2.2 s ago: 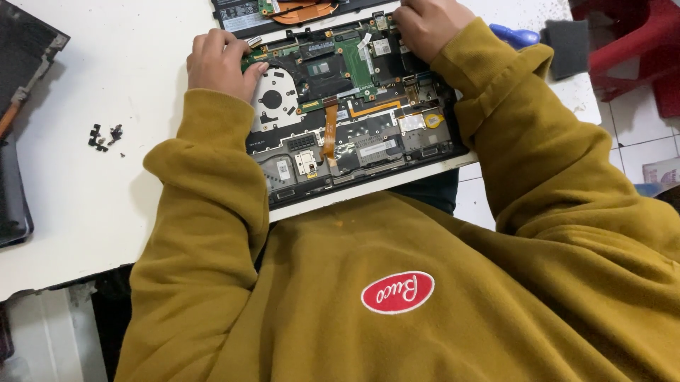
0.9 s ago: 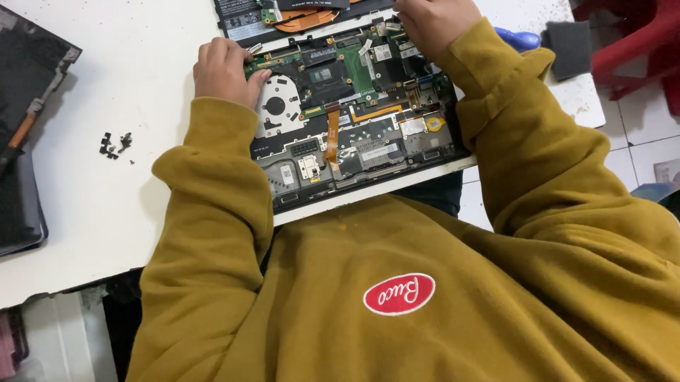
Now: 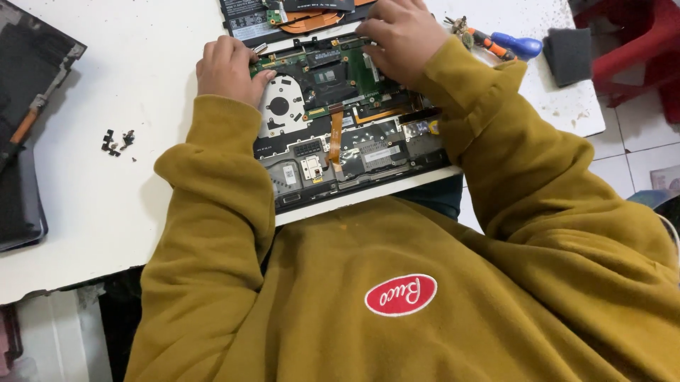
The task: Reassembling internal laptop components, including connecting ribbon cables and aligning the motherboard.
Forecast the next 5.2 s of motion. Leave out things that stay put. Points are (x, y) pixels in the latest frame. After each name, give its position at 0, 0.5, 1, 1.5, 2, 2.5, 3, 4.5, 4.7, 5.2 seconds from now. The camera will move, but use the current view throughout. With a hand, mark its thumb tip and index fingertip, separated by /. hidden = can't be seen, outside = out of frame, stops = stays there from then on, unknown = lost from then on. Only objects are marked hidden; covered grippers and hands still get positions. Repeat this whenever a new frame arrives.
left hand: (274, 72)/(253, 60) (272, 71)/(253, 60) (254, 77)/(244, 63) (235, 75)/(227, 69) (235, 73)/(227, 68) (241, 76)/(231, 64) (240, 74)/(231, 63) (267, 75)/(251, 61) stops
right hand: (362, 46)/(358, 32) (299, 88)/(319, 50) (291, 89)/(316, 55) (259, 82)/(267, 63) (247, 85)/(262, 58) (246, 76)/(260, 59) (243, 72)/(257, 56) (313, 0)/(300, 9) (347, 22)/(341, 33) (356, 36)/(358, 41)

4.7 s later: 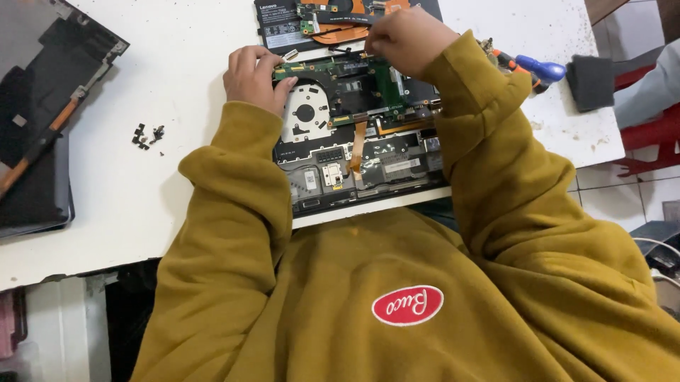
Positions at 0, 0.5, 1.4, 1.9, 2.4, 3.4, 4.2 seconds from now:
left hand: (294, 79)/(281, 64) (294, 82)/(281, 65) (286, 84)/(266, 48) (279, 82)/(268, 57) (276, 83)/(267, 56) (276, 85)/(277, 60) (288, 85)/(289, 60)
right hand: (377, 36)/(370, 46) (382, 50)/(384, 55) (323, 79)/(322, 71) (323, 79)/(322, 69) (320, 80)/(322, 69) (340, 47)/(332, 37) (388, 57)/(384, 51)

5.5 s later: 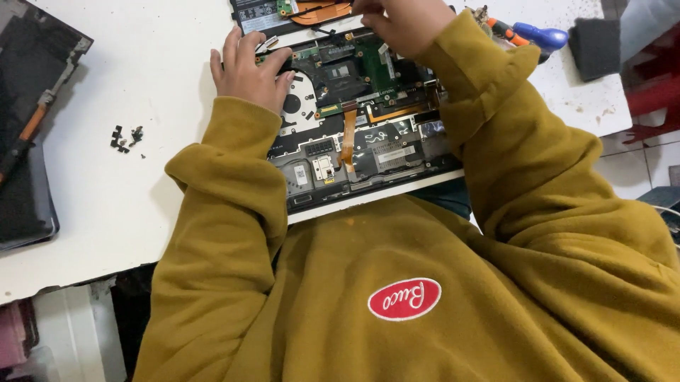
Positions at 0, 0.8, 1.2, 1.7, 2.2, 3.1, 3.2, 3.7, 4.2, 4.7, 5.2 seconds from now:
small wireless card with white label: (404, 53) (404, 53) (404, 53) (404, 53) (404, 53) (404, 53) (404, 53) (404, 53) (404, 53) (400, 45) (401, 31)
left hand: (289, 74)/(287, 57) (322, 81)/(325, 64) (378, 63)/(378, 59) (399, 58)/(392, 49) (403, 63)/(390, 46) (400, 54)/(390, 37) (394, 46)/(392, 41) (408, 59)/(395, 27) (409, 59)/(394, 24) (406, 51)/(385, 31) (409, 53)/(392, 27)
right hand: (364, 21)/(362, 25) (419, 49)/(417, 43) (429, 42)/(425, 44) (417, 54)/(417, 40) (417, 57)/(416, 39) (420, 54)/(416, 40) (421, 53)/(417, 40) (425, 47)/(417, 39) (429, 40)/(420, 40) (434, 28)/(423, 26) (412, 15)/(398, 11)

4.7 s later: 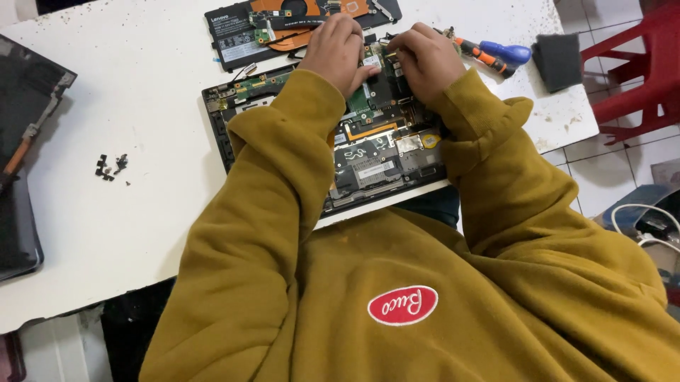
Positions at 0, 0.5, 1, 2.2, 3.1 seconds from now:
left hand: (378, 69)/(356, 52) (380, 71)/(362, 47) (358, 65)/(357, 59) (358, 65)/(358, 58) (355, 58)/(355, 57)
right hand: (401, 48)/(391, 46) (378, 37)/(364, 33) (371, 58)/(368, 51) (377, 62)/(366, 45) (370, 63)/(365, 56)

